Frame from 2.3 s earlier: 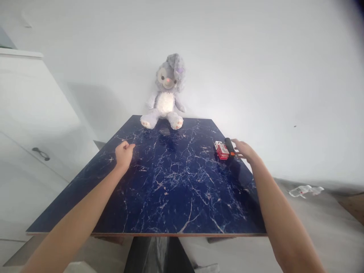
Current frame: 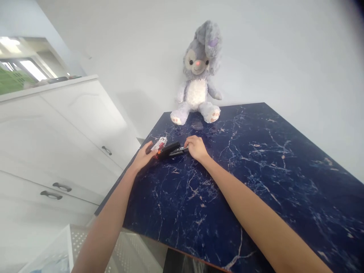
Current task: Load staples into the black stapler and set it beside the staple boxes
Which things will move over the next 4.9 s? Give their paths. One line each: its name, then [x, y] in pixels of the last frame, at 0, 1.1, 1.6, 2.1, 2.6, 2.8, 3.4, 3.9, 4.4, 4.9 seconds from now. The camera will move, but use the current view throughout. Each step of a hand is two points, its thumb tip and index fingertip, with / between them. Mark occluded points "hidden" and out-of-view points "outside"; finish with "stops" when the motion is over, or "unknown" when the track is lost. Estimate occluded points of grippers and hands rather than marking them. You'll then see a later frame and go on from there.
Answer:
red and white staple box: [156, 148] [171, 160] [192, 154] [184, 153] [186, 159] [187, 159] [191, 161] [195, 159] [191, 157] [195, 161]
silver strip of staples: hidden [199, 150] [206, 148] [200, 164] [198, 158] [199, 157] hidden hidden hidden hidden
left hand: [157, 150]/[153, 142] [165, 162]/[172, 153] [188, 157]/[189, 151] [180, 154]/[182, 149] [183, 157]/[186, 154] [183, 155]/[187, 153] [185, 160]/[190, 153] [190, 169]/[193, 154] [190, 167]/[190, 152] [192, 171]/[195, 157]
right hand: [192, 144]/[186, 147] [199, 151]/[200, 152] [208, 153]/[206, 152] [205, 161]/[200, 158] [204, 158]/[200, 156] [204, 159]/[199, 157] [204, 159]/[201, 156] [202, 159]/[204, 149] [203, 160]/[203, 146] [203, 157]/[201, 157]

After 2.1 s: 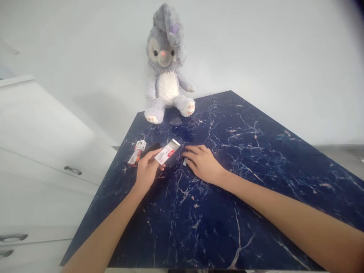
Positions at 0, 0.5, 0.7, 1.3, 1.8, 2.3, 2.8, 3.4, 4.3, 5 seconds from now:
red and white staple box: [166, 154] [170, 160] [171, 160] [175, 161] [179, 158] [174, 157] [179, 160] [175, 158] [170, 164] [153, 165]
left hand: [161, 156]/[163, 150] [165, 159]/[169, 154] [165, 157]/[169, 153] [168, 162]/[172, 153] [176, 171]/[175, 154] [175, 168]/[172, 151] [178, 173]/[178, 156] [176, 171]/[176, 152] [133, 156]/[129, 149] [136, 157]/[135, 151]
right hand: [189, 158]/[183, 155] [188, 156]/[183, 154] [187, 156]/[182, 155] [188, 156]/[184, 154] [186, 157]/[185, 145] [187, 158]/[184, 142] [187, 154]/[184, 155] [186, 158]/[181, 153] [185, 165]/[180, 151] [171, 170]/[162, 164]

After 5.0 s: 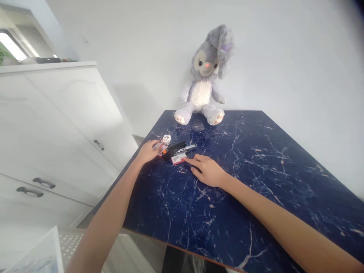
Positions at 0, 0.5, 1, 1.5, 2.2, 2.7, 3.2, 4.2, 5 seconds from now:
black stapler with orange button: [176, 149] [176, 149] [176, 149] [176, 149] [178, 150] [200, 158] [223, 167] [222, 164] [232, 166]
red and white staple box: [179, 159] [179, 159] [179, 159] [186, 157] [185, 157] [209, 166] [240, 177] [239, 177] [244, 185]
red and white staple box: [159, 146] [155, 139] [170, 167] [170, 167] [174, 171] [192, 192] [209, 196] stops
red and white staple box: hidden [161, 151] [161, 151] hidden hidden hidden hidden [205, 158] [208, 159]
small white box with black picture: [166, 140] [166, 140] [166, 140] [167, 140] [183, 145] [199, 150] [224, 154] stops
left hand: [162, 148]/[161, 143] [158, 138]/[156, 135] [165, 145]/[167, 142] [164, 143]/[165, 138] [181, 162]/[181, 142] [201, 167]/[203, 153] [213, 176]/[217, 160] [202, 162]/[206, 156] [212, 168]/[218, 159]
right hand: [194, 167]/[186, 160] [192, 164]/[187, 156] [191, 166]/[184, 158] [194, 162]/[191, 156] [193, 163]/[191, 145] [212, 168]/[206, 157] [248, 168]/[241, 163] [245, 173]/[240, 168] [248, 186]/[244, 181]

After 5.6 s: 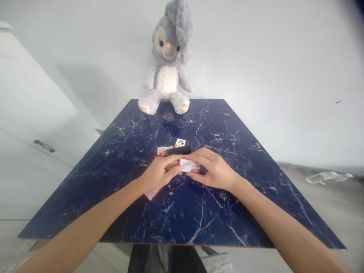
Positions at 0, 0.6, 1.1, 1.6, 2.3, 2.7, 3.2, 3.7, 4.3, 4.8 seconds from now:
red and white staple box: [190, 165] [181, 173] [186, 159] [175, 153] [178, 157] [176, 155] [177, 154] [182, 156] stops
silver strip of staples: hidden hidden hidden hidden hidden [191, 152] [198, 143] [197, 146] hidden hidden
left hand: [180, 168]/[186, 157] [180, 168]/[182, 157] [177, 163]/[180, 156] [168, 153]/[170, 149] [170, 155]/[173, 151] [168, 152]/[170, 149] [169, 151]/[170, 147] [174, 160]/[177, 150] stops
right hand: [191, 171]/[185, 158] [183, 172]/[181, 161] [188, 161]/[188, 152] [196, 151]/[193, 149] [193, 159]/[190, 158] [198, 155]/[198, 157] [206, 148]/[204, 149] [203, 152]/[203, 154] [202, 150]/[199, 153] [199, 152]/[197, 154]

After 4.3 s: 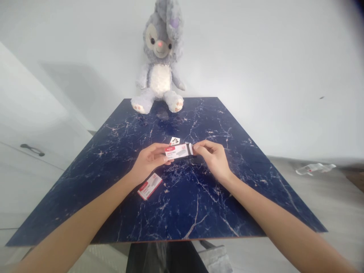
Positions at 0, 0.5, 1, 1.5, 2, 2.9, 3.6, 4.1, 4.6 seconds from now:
black stapler with orange button: [181, 145] [181, 145] [181, 145] [181, 145] [181, 145] [171, 152] [171, 151] [169, 152] [173, 153]
red and white staple box: [177, 152] [177, 152] [178, 154] [182, 167] [182, 170] stops
silver strip of staples: hidden hidden hidden [192, 146] [198, 140] [190, 150] hidden hidden hidden
left hand: [168, 159]/[170, 148] [169, 160]/[169, 150] [172, 163]/[171, 153] [173, 170]/[177, 164] [168, 161]/[170, 161] [165, 155]/[168, 148] [165, 155]/[168, 148] [162, 159]/[164, 145] [165, 162]/[168, 149]
right hand: [195, 147]/[193, 150] [192, 149]/[191, 151] [190, 152]/[188, 153] [195, 144]/[199, 152] [202, 136]/[199, 141] [191, 151]/[188, 150] [190, 152]/[187, 151] [199, 151]/[195, 141] [194, 155]/[195, 139]

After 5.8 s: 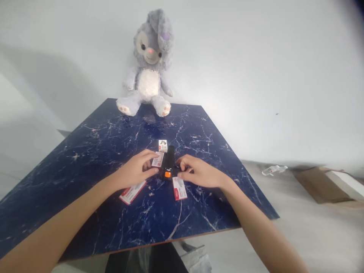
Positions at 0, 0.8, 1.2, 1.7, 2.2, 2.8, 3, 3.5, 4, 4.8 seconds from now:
red and white staple box: [179, 188] [186, 153] [165, 172] [165, 171] hidden hidden hidden hidden hidden hidden
red and white staple box: [133, 192] [133, 192] [138, 190] [141, 180] [166, 168] stops
red and white staple box: [158, 159] [165, 174] [166, 183] stops
left hand: [157, 168]/[161, 157] [161, 187]/[166, 157] [129, 202]/[151, 161] [137, 190]/[152, 161] [164, 180]/[166, 151] [163, 185]/[167, 151] [159, 166]/[163, 151] [163, 150]/[165, 147] [159, 149]/[162, 146] [158, 150]/[157, 144]
right hand: [182, 179]/[185, 176] [181, 162]/[186, 152] [167, 185]/[164, 174] [177, 157]/[175, 149] [178, 158]/[175, 150] [176, 160]/[175, 150] [177, 158]/[176, 149] [176, 158]/[175, 150] [176, 159]/[174, 152] [175, 158]/[174, 156]

